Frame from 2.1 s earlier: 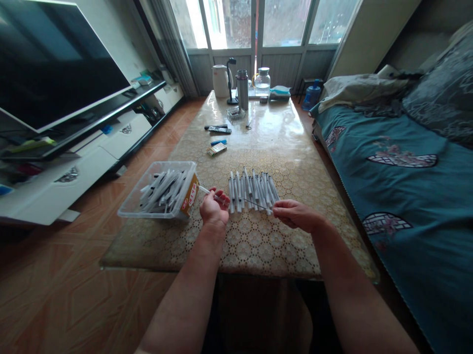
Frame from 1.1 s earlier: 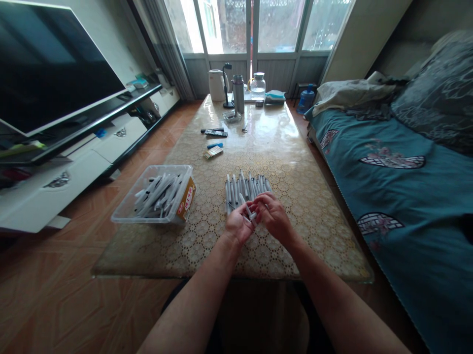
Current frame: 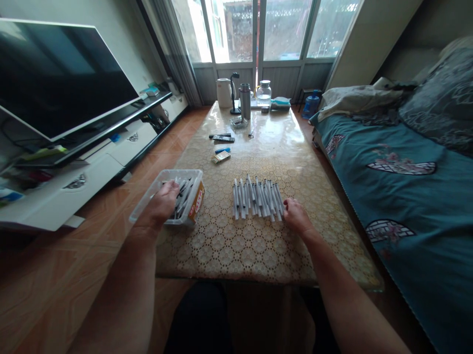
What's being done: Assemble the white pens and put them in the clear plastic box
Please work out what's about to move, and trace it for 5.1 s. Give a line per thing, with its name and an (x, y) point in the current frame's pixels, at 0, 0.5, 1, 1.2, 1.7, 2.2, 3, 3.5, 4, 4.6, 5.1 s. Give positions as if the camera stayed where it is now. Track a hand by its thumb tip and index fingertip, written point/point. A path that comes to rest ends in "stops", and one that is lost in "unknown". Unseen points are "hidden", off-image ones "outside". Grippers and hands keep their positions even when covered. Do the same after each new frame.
white pen: (279, 199) (283, 198) (287, 186) (273, 203) (270, 204) (272, 205) (266, 211) (264, 211) (272, 212) (267, 214) (262, 215)
left hand: (178, 184)/(177, 181) (208, 195)/(190, 184) (238, 191)/(236, 183) (262, 199)/(263, 198) (259, 195)/(262, 200) (259, 194)/(261, 202) (255, 197)/(255, 203) (255, 197)/(255, 205) (261, 198)/(262, 204) (255, 199)/(257, 206) (252, 198)/(255, 203)
right hand: (287, 211)/(283, 205) (288, 212)/(287, 207) (282, 208)/(280, 206) (269, 216)/(266, 217) (260, 210)/(264, 214) (257, 206)/(261, 213) (255, 210)/(261, 218) (253, 211)/(258, 218) (259, 212)/(260, 218) (254, 211)/(254, 216) (261, 213)/(261, 215)

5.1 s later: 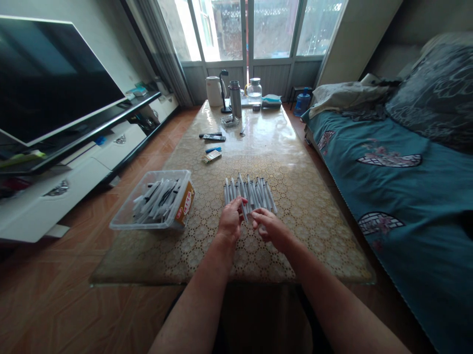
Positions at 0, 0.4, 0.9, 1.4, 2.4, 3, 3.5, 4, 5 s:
white pen: (245, 213) (251, 212) (244, 203) (243, 203) (240, 204) (238, 203) (234, 201) (228, 200) (252, 219)
left hand: (243, 197)/(246, 202) (260, 210)/(260, 205) (249, 198)/(248, 202) (246, 198)/(247, 202) (241, 201)/(243, 203) (241, 200)/(241, 202) (235, 198)/(237, 201) (228, 194)/(232, 196) (254, 212)/(257, 210)
right hand: (252, 211)/(252, 214) (263, 200)/(267, 205) (264, 200)/(266, 214) (260, 205)/(262, 208) (258, 203)/(258, 215) (254, 206)/(256, 211) (253, 209)/(258, 210) (251, 212)/(254, 217) (257, 214)/(253, 211)

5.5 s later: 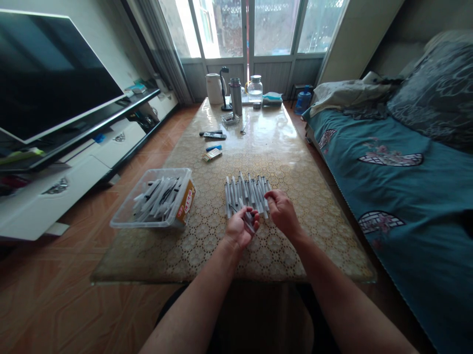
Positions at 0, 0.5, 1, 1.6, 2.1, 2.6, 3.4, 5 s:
white pen: (248, 223) (237, 212) hidden hidden hidden hidden hidden hidden
white pen: (269, 188) (271, 196) (284, 193) (285, 189) (277, 188) (255, 209) (257, 210) (248, 203)
left hand: (247, 208)/(249, 209) (238, 201)/(239, 203) unknown
right hand: (269, 200)/(263, 201) (279, 207)/(275, 200) (283, 205)/(286, 193) (284, 203)/(285, 191) (279, 204)/(273, 199) (258, 226)/(253, 222) (252, 208)/(252, 216) (267, 200)/(269, 212)

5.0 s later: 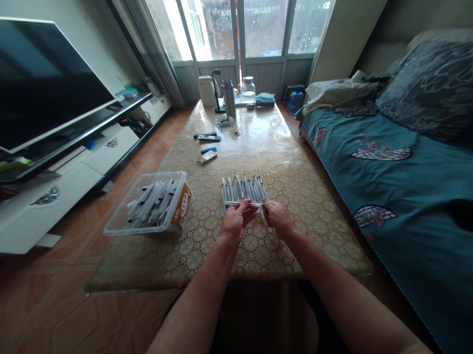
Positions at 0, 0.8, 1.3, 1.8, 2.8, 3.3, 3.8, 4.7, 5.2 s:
white pen: (243, 204) (240, 204) (239, 206) (238, 204) (231, 201) (209, 205) (241, 217) (242, 214) (214, 203)
thin black pen refill: hidden hidden hidden hidden hidden (259, 190) (245, 204) hidden hidden
left hand: (246, 201)/(250, 202) (242, 201)/(245, 203) (241, 202)/(244, 204) (240, 202)/(242, 204) (236, 197)/(238, 201) (216, 200)/(216, 199) (242, 205)/(245, 204) (244, 205)/(244, 206) (227, 206)/(223, 202)
right hand: (262, 199)/(265, 211) (257, 205)/(259, 207) (258, 202)/(258, 211) (255, 201)/(257, 212) (250, 204)/(253, 213) (271, 197)/(277, 201) (259, 205)/(258, 201) (270, 203)/(268, 202) (271, 212)/(271, 204)

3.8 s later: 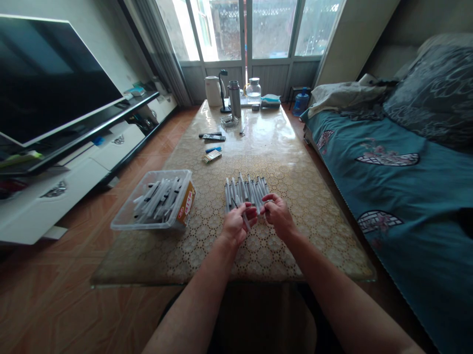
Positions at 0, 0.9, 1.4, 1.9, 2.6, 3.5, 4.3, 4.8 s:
white pen: (245, 217) (246, 215) (218, 202) (158, 177) hidden hidden hidden hidden
white pen: (267, 188) (267, 188) (271, 197) (274, 191) (279, 189) (249, 214) (256, 212) (244, 206)
left hand: (246, 205)/(249, 205) (248, 205)/(248, 206) (231, 205)/(227, 201) (163, 185)/(161, 180) unknown
right hand: (263, 206)/(262, 202) (274, 204)/(271, 203) (275, 213)/(274, 205) (275, 208)/(272, 206) (272, 202)/(273, 206) (246, 215)/(251, 221) (248, 212)/(254, 221) (256, 214)/(253, 218)

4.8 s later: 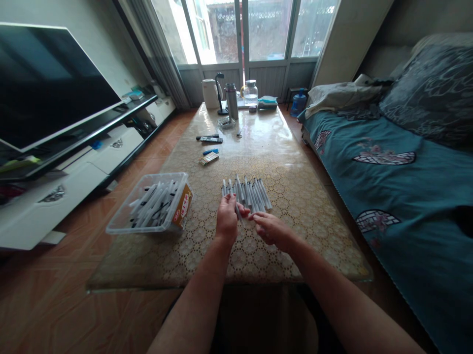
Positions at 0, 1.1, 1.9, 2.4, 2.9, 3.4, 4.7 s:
white pen: (236, 208) (238, 204) (238, 206) (235, 204) (233, 205) (234, 204) (213, 199)
left hand: (236, 196)/(237, 198) (240, 202)/(241, 204) (239, 203)/(240, 206) (237, 203)/(238, 203) (234, 203)/(235, 203) (234, 202)/(236, 203) (214, 195)/(215, 194)
right hand: (252, 216)/(249, 219) (253, 209)/(258, 212) (254, 207)/(257, 215) (252, 208)/(255, 208) (251, 205)/(252, 208) (250, 203)/(250, 206) (250, 217)/(255, 220)

